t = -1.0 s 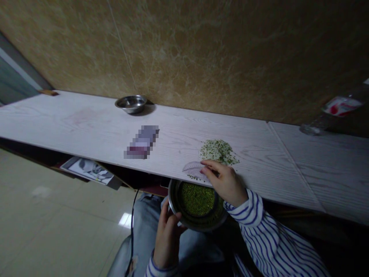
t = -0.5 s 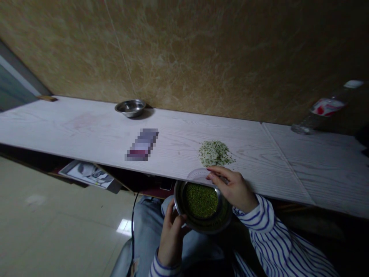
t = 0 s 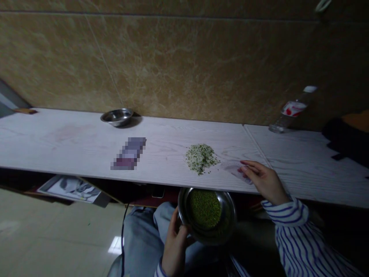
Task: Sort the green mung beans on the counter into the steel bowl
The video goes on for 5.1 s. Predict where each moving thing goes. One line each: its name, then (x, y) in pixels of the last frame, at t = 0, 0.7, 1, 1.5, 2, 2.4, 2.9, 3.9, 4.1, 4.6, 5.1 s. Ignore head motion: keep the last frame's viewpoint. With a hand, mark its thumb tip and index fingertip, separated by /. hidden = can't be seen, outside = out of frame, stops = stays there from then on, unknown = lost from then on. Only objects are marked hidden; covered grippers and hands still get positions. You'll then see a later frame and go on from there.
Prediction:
clear plastic protractor: (236, 171) (220, 172) (219, 168) (217, 170) (216, 170) (216, 173) (212, 183) (208, 162) (211, 159) (213, 162) (217, 162)
right hand: (240, 168)/(239, 164) (227, 170)/(224, 166) (224, 167)/(221, 162) (222, 167)/(218, 162) (222, 167)/(217, 163) (221, 170)/(216, 165) (219, 179)/(213, 175) (215, 161)/(210, 156) (219, 157)/(215, 152) (220, 161)/(216, 156) (223, 160)/(219, 156)

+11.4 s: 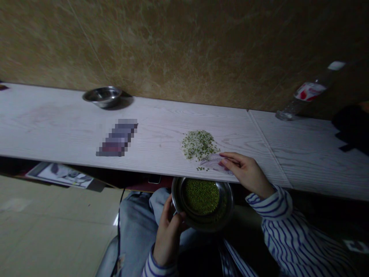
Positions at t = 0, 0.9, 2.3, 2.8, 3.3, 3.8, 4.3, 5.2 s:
clear plastic protractor: (214, 162) (214, 166) (215, 151) (215, 158) (223, 163) (217, 163) (215, 162) (215, 161)
right hand: (221, 161)/(217, 155) (221, 165)/(218, 159) (223, 148)/(219, 144) (220, 155)/(217, 150) (229, 161)/(226, 157) (224, 163)/(221, 157) (222, 161)/(218, 155) (220, 159)/(217, 154)

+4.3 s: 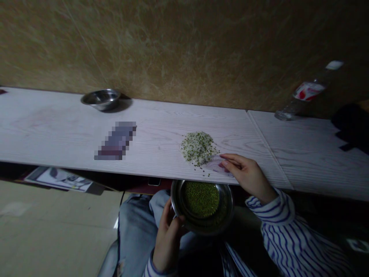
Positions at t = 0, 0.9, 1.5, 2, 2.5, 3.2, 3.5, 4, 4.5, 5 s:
clear plastic protractor: (215, 163) (214, 162) (213, 163) (210, 161) (207, 158) (202, 159) (199, 158) (199, 163) (207, 164) (197, 174)
right hand: (222, 162)/(218, 156) (220, 161)/(216, 155) (219, 161)/(215, 156) (217, 160)/(212, 155) (214, 158)/(209, 153) (210, 158)/(204, 154) (206, 157)/(200, 152) (206, 159)/(199, 155) (215, 163)/(211, 158) (204, 171)/(198, 166)

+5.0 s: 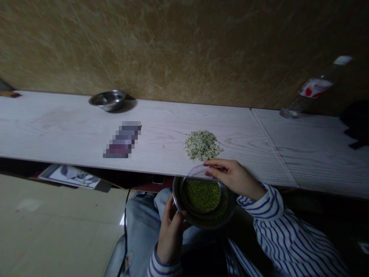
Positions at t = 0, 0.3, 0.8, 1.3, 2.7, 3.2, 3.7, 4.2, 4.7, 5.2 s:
steel bowl of green mung beans: (204, 199) (204, 209) (198, 210) (196, 206) (204, 202) stops
clear plastic protractor: (201, 172) (214, 165) (219, 165) (229, 162) (197, 148) (200, 138) (208, 134) (205, 139) (213, 133) (212, 134)
left hand: (185, 207)/(178, 190) (180, 217)/(174, 200) (178, 219)/(169, 205) (176, 214)/(171, 203) (184, 207)/(176, 192) stops
right hand: (208, 169)/(201, 164) (221, 163)/(217, 157) (227, 162)/(223, 156) (234, 159)/(232, 153) (205, 147)/(201, 143) (208, 136)/(205, 133) (215, 133)/(213, 130) (211, 139)/(209, 137) (217, 132)/(217, 130) (216, 132)/(216, 129)

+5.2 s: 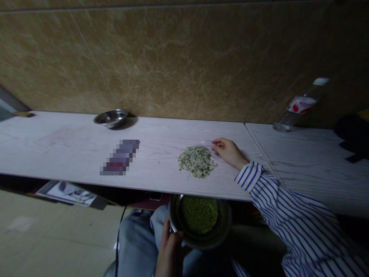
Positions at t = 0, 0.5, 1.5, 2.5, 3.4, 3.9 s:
clear plastic protractor: (208, 148) (205, 154) (217, 170) (222, 182) (219, 180) (215, 185)
right hand: (212, 147)/(212, 143) (208, 155)/(208, 153) (222, 168)/(219, 163) (230, 180)/(228, 175) (225, 178)/(222, 174) (222, 183)/(218, 179)

